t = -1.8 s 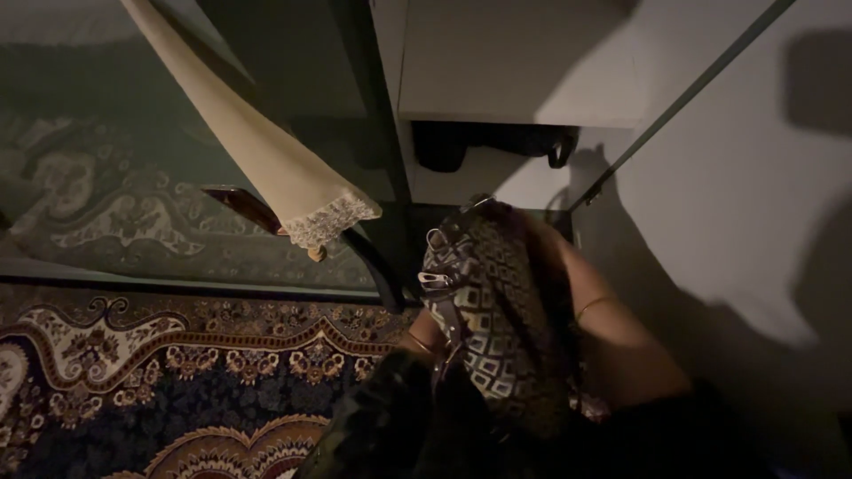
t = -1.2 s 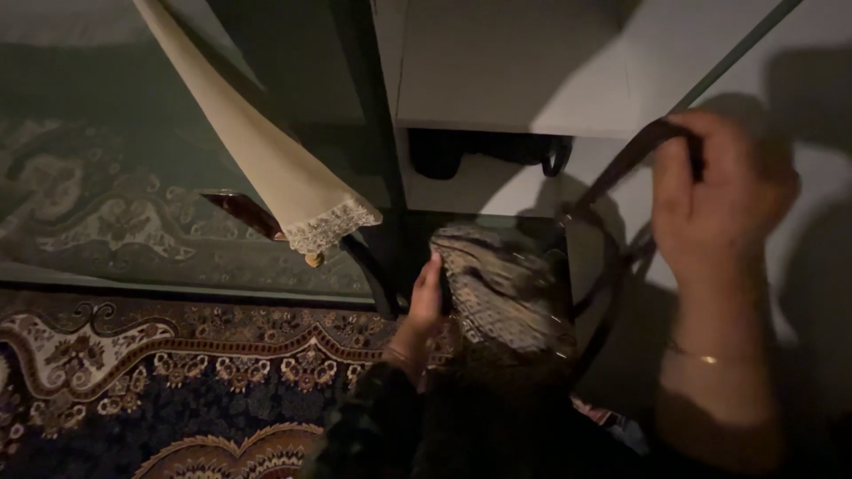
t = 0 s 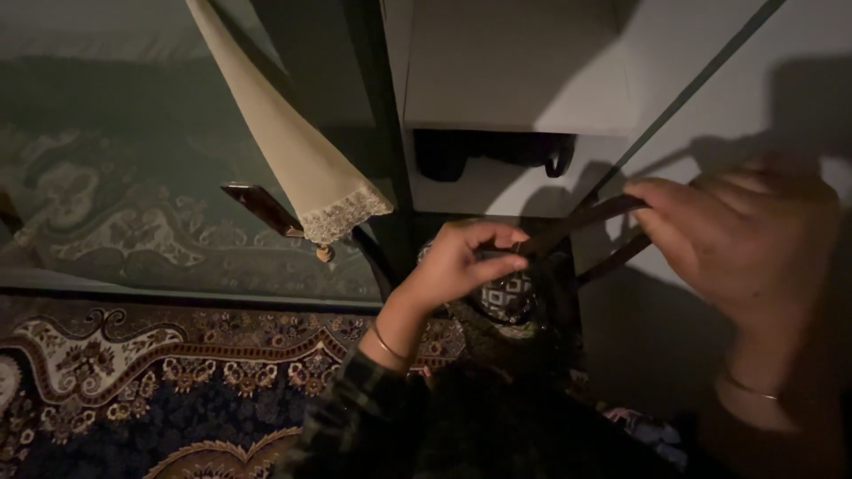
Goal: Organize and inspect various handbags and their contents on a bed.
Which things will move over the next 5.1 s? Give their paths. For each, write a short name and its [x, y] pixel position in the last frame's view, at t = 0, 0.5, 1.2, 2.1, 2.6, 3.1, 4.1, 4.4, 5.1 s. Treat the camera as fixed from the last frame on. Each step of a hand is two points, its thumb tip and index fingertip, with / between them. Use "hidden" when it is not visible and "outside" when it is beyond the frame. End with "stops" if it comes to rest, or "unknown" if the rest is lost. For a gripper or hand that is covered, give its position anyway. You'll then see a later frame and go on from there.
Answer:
diamond-patterned handbag with brown strap: [503, 286] [487, 267] [481, 300] [498, 277] [494, 290] [493, 293] [487, 293] [477, 288] [520, 308]
left hand: [522, 267]/[522, 238] [493, 225]/[494, 222] [440, 230]/[439, 223] [413, 241]/[409, 239] [393, 246]/[398, 231] [425, 246]/[429, 221] [435, 256]/[416, 184] [398, 246]/[386, 208] [542, 219]/[541, 211]
right hand: [626, 210]/[650, 187] [801, 167]/[797, 145] [787, 125]/[762, 125] [770, 111]/[811, 99] [751, 98]/[808, 70] [751, 106]/[767, 59] [540, 254]/[543, 232] [612, 214]/[605, 212] [579, 255]/[566, 207]

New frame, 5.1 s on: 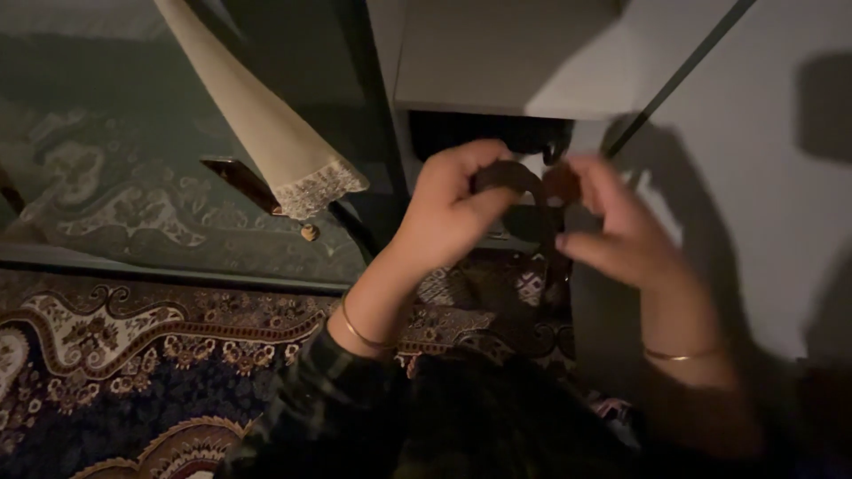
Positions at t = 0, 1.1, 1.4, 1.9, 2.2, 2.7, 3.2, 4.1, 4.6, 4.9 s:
diamond-patterned handbag with brown strap: [490, 282] [475, 283] [486, 289] [437, 261] [389, 263] [427, 264] [442, 244] [439, 240] [446, 260] [428, 278]
left hand: [514, 192]/[513, 184] [474, 235]/[472, 222] [423, 246]/[426, 243] [449, 247]/[464, 248] [465, 259]/[487, 228] [454, 244]/[482, 197] [458, 191]/[490, 207] [507, 183]/[503, 203] [468, 198]/[474, 226] [443, 224]/[451, 256]
right hand: [554, 232]/[541, 183] [504, 236]/[501, 231] [612, 225]/[613, 233] [560, 245]/[546, 198] [480, 275]/[478, 226] [470, 277]/[478, 245] [475, 272]/[487, 256] [504, 275]/[520, 257] [506, 308]/[522, 292] [496, 314]/[495, 322]

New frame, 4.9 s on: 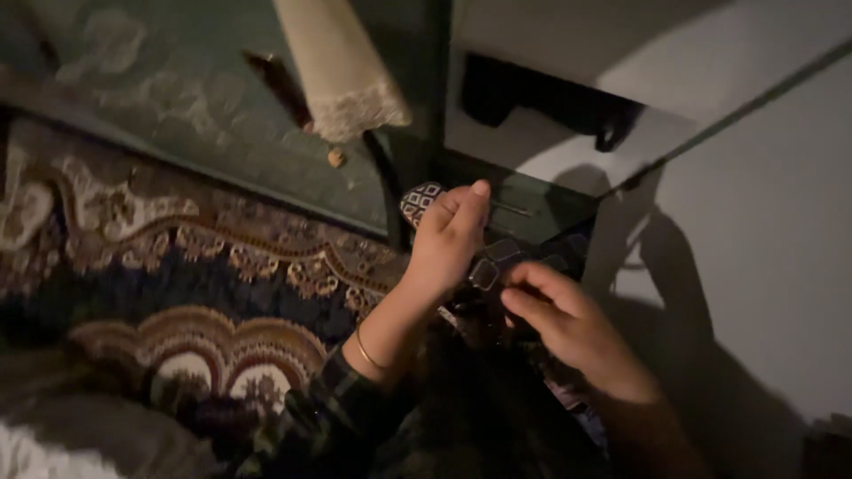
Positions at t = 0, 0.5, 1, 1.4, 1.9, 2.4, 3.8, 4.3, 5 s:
diamond-patterned handbag with brown strap: [446, 239] [295, 349] outside outside outside outside outside outside outside
left hand: [476, 187]/[476, 224] [338, 291]/[351, 322] [143, 421]/[177, 434] outside outside outside outside outside outside
right hand: [505, 294]/[501, 302] [386, 355]/[379, 340] outside outside outside outside outside outside outside

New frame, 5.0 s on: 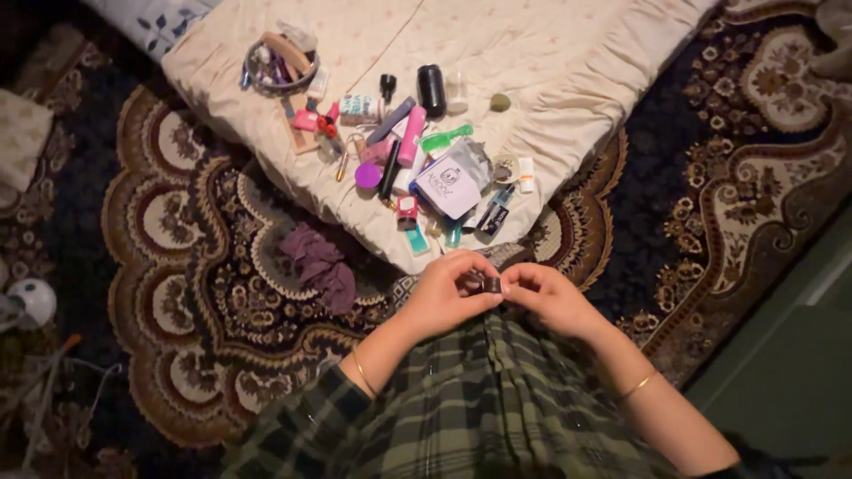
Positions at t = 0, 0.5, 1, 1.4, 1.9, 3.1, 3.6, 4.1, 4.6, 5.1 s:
diamond-patterned handbag with brown strap: [463, 277] [476, 273] [473, 250] [466, 241] [467, 239] [465, 233] [452, 236] [462, 220] [458, 199] [453, 199]
left hand: [497, 299]/[491, 278] [475, 294]/[468, 277] [474, 278]/[472, 263] [461, 260]/[458, 246] [460, 251]/[455, 243] [491, 247]/[486, 234] [474, 236]/[469, 239] [480, 232]/[473, 239] [481, 210]/[485, 194] [452, 205]/[467, 186]
right hand: [506, 290]/[501, 292] [497, 281]/[503, 273] [484, 271]/[488, 272] [471, 260]/[473, 267] [471, 253]/[474, 259] [510, 245]/[505, 246] [518, 254]/[513, 260] [493, 241]/[497, 226] [491, 229]/[499, 214] [494, 235]/[495, 236]

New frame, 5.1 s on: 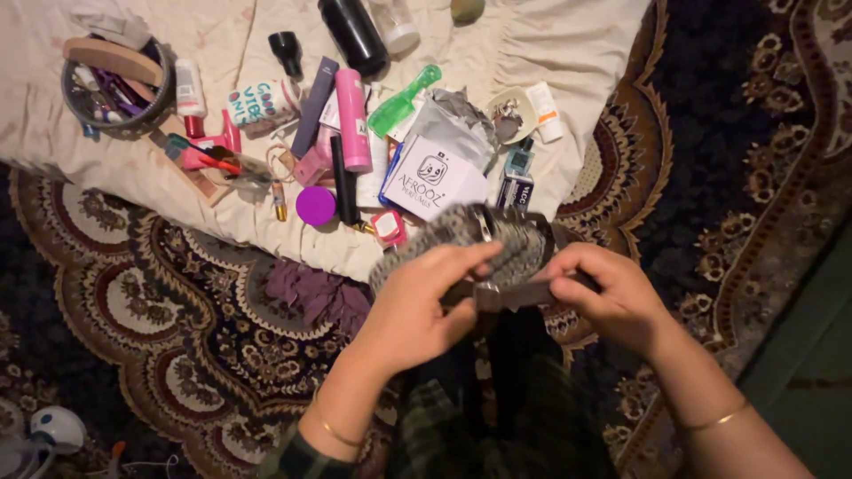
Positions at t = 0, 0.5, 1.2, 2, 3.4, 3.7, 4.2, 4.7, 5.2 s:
diamond-patterned handbag with brown strap: [463, 258] [447, 244] [446, 247] [445, 250] [449, 250] [444, 250] [440, 251] [446, 253] [424, 253]
left hand: [469, 294]/[484, 244] [476, 311]/[473, 268] [489, 329]/[486, 286] [490, 334]/[484, 294] [486, 334]/[479, 297] [487, 334]/[480, 295] [478, 318]/[479, 247] [400, 284]/[407, 239] [434, 289]/[439, 212]
right hand: [555, 288]/[552, 280] [541, 294]/[539, 264] [510, 297]/[513, 309] [514, 309]/[515, 311] [523, 309]/[528, 312] [517, 313]/[524, 311] [494, 324]/[494, 282] [646, 273]/[655, 251] [534, 306]/[537, 267]

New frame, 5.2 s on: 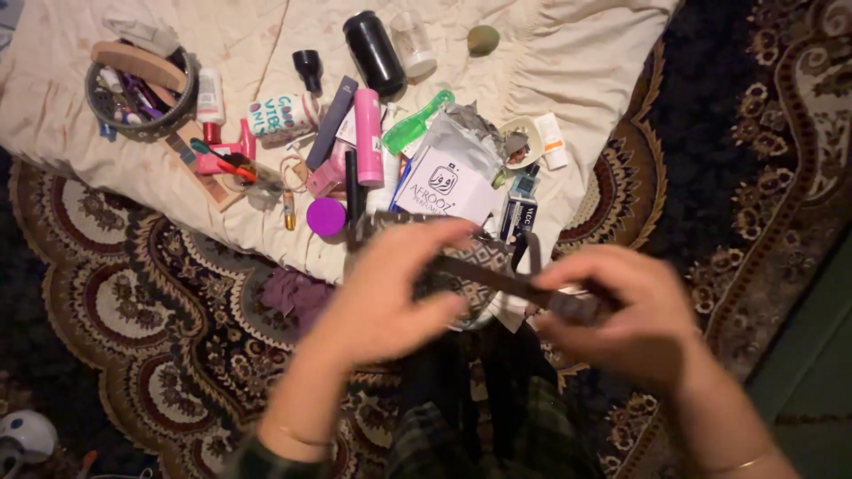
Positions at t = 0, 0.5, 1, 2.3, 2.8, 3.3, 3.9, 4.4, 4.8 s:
diamond-patterned handbag with brown strap: [446, 266] [417, 273] [408, 280] [410, 272] [414, 275] [417, 276] [418, 274] [400, 282] [402, 286]
left hand: [458, 300]/[467, 227] [471, 302]/[472, 298] [471, 411]/[471, 366] [468, 404]/[475, 364] [464, 389]/[463, 350] [461, 385]/[459, 345] [462, 368]/[459, 331] [459, 352]/[457, 316] [460, 359]/[458, 327]
right hand: [546, 322]/[551, 285] [501, 328]/[506, 295] [495, 375]/[496, 374] [480, 369]/[484, 366] [488, 361]/[488, 355] [504, 364]/[509, 369] [502, 348]/[494, 353] [509, 337]/[507, 344] [498, 330]/[496, 339]

